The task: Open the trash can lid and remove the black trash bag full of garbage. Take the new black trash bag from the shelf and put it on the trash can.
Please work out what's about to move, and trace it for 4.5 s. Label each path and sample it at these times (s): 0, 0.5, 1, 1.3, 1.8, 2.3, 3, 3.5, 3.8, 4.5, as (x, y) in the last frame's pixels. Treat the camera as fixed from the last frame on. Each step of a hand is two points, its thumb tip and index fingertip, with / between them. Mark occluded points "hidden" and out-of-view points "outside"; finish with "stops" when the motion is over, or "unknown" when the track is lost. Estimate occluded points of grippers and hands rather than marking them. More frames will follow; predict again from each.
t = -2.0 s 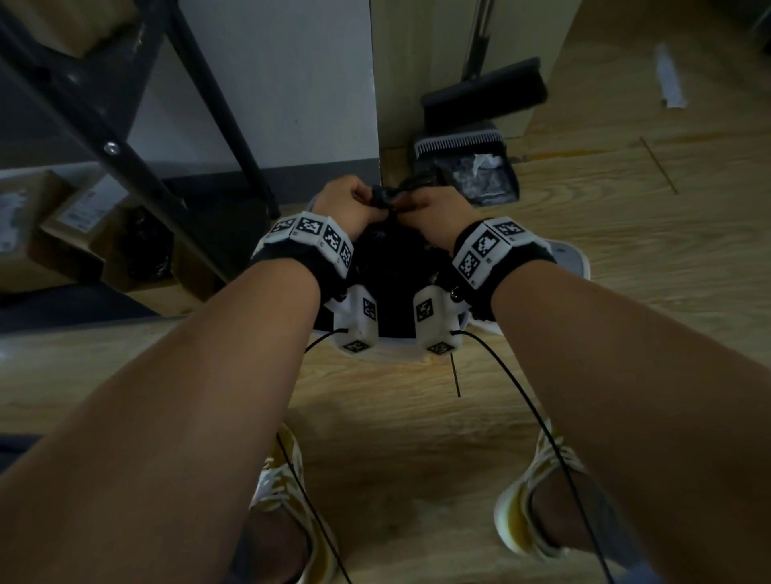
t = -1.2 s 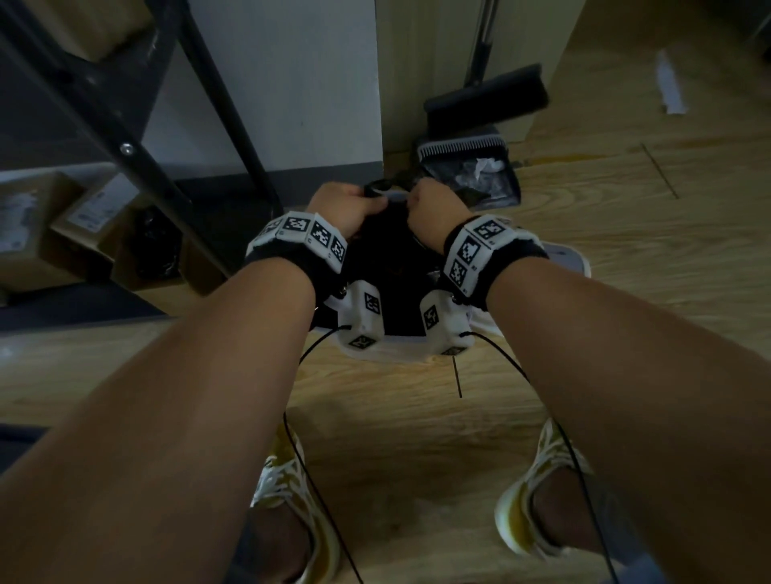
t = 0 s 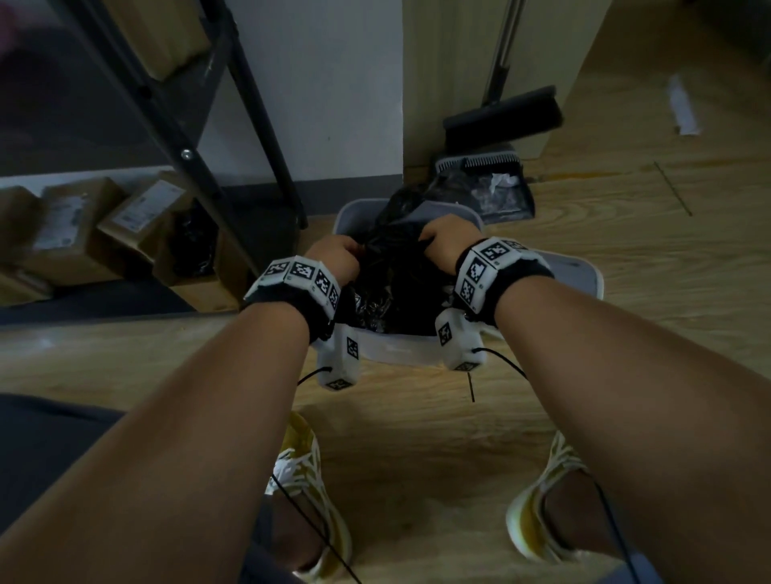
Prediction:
full black trash bag: (395, 271) (390, 242) (392, 180) (459, 110) (535, 105) (496, 170) (497, 184) (498, 157) stops
left hand: (352, 265)/(368, 255) (334, 209)/(334, 223) (274, 118)/(279, 126) outside/(409, 28) (528, 48)/(528, 44) (496, 108)/(494, 97) (488, 140)/(481, 140) (459, 125)/(452, 125) (413, 160)/(405, 151) (255, 246)/(250, 238)
right hand: (428, 244)/(420, 239) (431, 196)/(415, 194) (491, 86)/(469, 82) outside (626, 10)/(614, 3) (551, 95)/(541, 90) (540, 151)/(529, 150) (516, 134)/(513, 129) (486, 148)/(482, 143) (335, 246)/(320, 237)

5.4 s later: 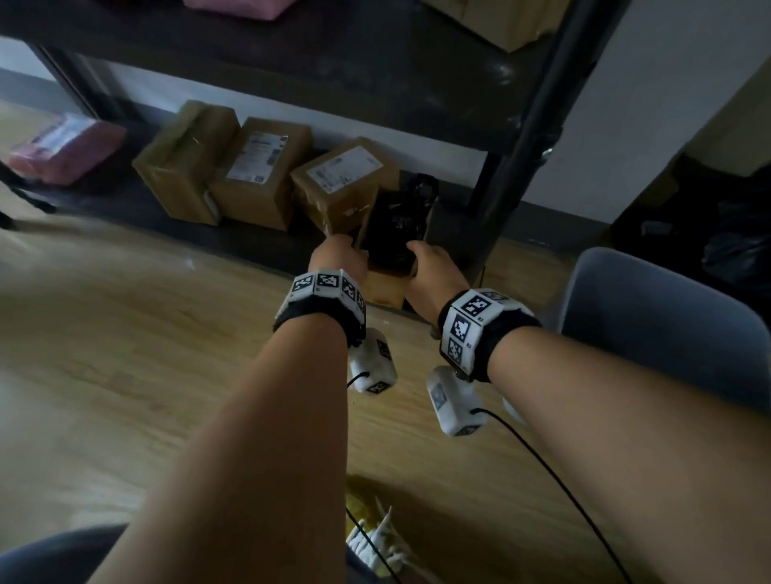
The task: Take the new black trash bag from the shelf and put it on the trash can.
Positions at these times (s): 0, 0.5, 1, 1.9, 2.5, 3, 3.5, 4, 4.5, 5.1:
new black trash bag: (398, 223) (387, 229) (398, 227) (392, 227) (566, 276) outside (720, 285) (729, 353) (743, 332) outside
left hand: (364, 251)/(355, 255) (345, 260)/(350, 266) (351, 257)/(352, 268) (314, 235)/(316, 239) (551, 247)/(528, 242) (754, 209)/(707, 206) (645, 195)/(610, 187) (736, 278)/(724, 254) (633, 238)/(608, 221) outside/(758, 220)
right hand: (410, 276)/(411, 240) (406, 261)/(397, 217) (412, 240)/(405, 233) (453, 235)/(425, 210) (652, 280)/(640, 289) outside outside outside outside outside

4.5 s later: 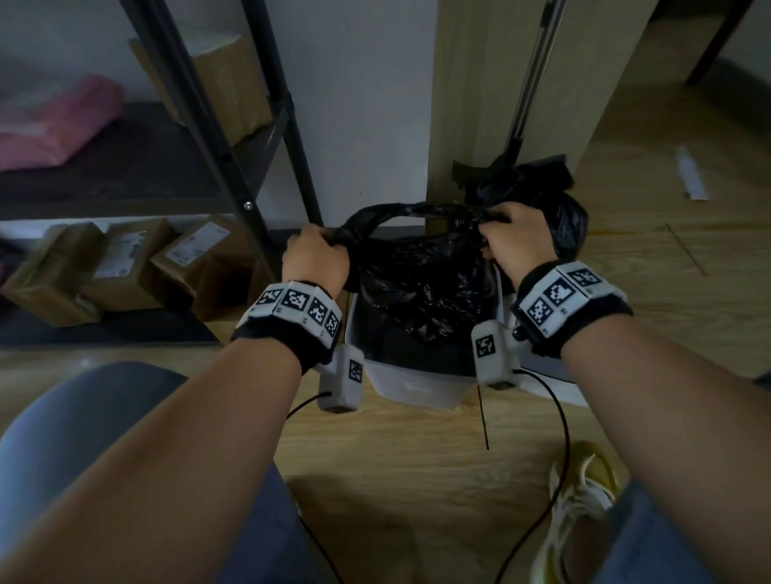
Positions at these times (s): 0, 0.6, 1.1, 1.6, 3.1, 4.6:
new black trash bag: (422, 277) (439, 270) (444, 343) (422, 308) (432, 301) (428, 307)
left hand: (333, 240)/(328, 233) (373, 199)/(380, 210) (434, 312)/(430, 280) (371, 242)/(376, 244) (407, 249)/(402, 256) (354, 261)/(346, 217)
right hand: (484, 223)/(471, 218) (496, 257)/(478, 254) (500, 337)/(488, 349) (518, 305)/(501, 319) (461, 272)/(448, 251) (498, 267)/(506, 247)

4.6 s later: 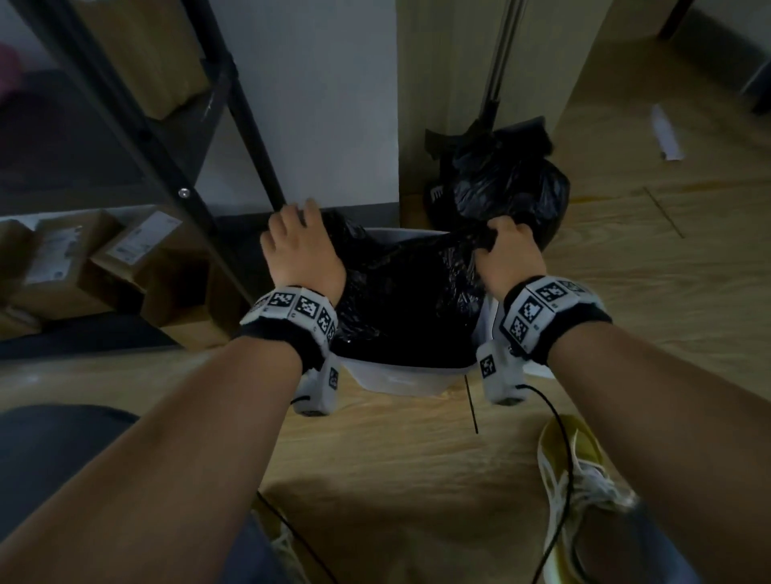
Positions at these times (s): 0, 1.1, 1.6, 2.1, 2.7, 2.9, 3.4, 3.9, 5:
left hand: (321, 250)/(307, 200) (325, 223)/(323, 224) (339, 233)/(327, 246) (319, 275)/(305, 276) (332, 340)/(319, 309) (337, 357)/(319, 319) (352, 346)/(331, 329) (361, 350)/(328, 354) (309, 337)/(310, 322)
right hand: (481, 246)/(488, 223) (477, 220)/(484, 207) (473, 229)/(481, 260) (470, 246)/(483, 273) (445, 314)/(466, 294) (434, 347)/(470, 326) (454, 353)/(468, 336) (469, 348)/(486, 354) (510, 333)/(508, 327)

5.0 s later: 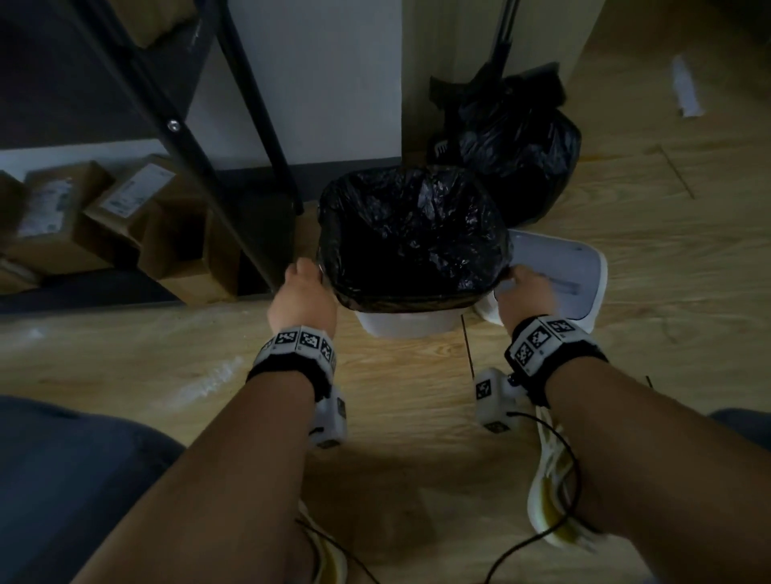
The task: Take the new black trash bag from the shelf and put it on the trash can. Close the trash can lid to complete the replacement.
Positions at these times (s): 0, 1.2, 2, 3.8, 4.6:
new black trash bag: (412, 238) (395, 231) (373, 224) stops
gray and white swing lid: (554, 277) (554, 277) (554, 277) (608, 244) (436, 178)
left hand: (310, 288)/(311, 274) (323, 250)/(319, 274) (502, 208)/(497, 181) (556, 253)/(546, 219) (364, 198)/(348, 182)
right hand: (513, 287)/(511, 282) (470, 245)/(476, 250) (585, 271)/(592, 266) (655, 291)/(651, 295) (511, 206)/(529, 216)

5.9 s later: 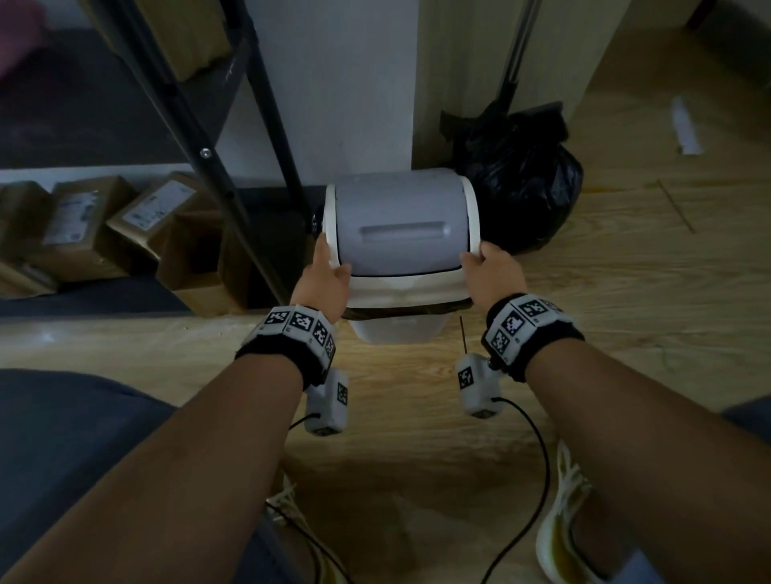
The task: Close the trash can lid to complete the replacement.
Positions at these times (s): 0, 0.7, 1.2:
new black trash bag: (404, 311) (402, 293) (388, 241)
gray plastic trash can: (400, 325) (397, 309) (386, 261)
gray and white swing lid: (401, 235) (396, 221) (384, 181)
left hand: (346, 264)/(325, 233) (343, 247)/(329, 239) (335, 201)/(328, 194)
right hand: (470, 252)/(471, 265) (453, 236)/(458, 257) (435, 193)/(446, 216)

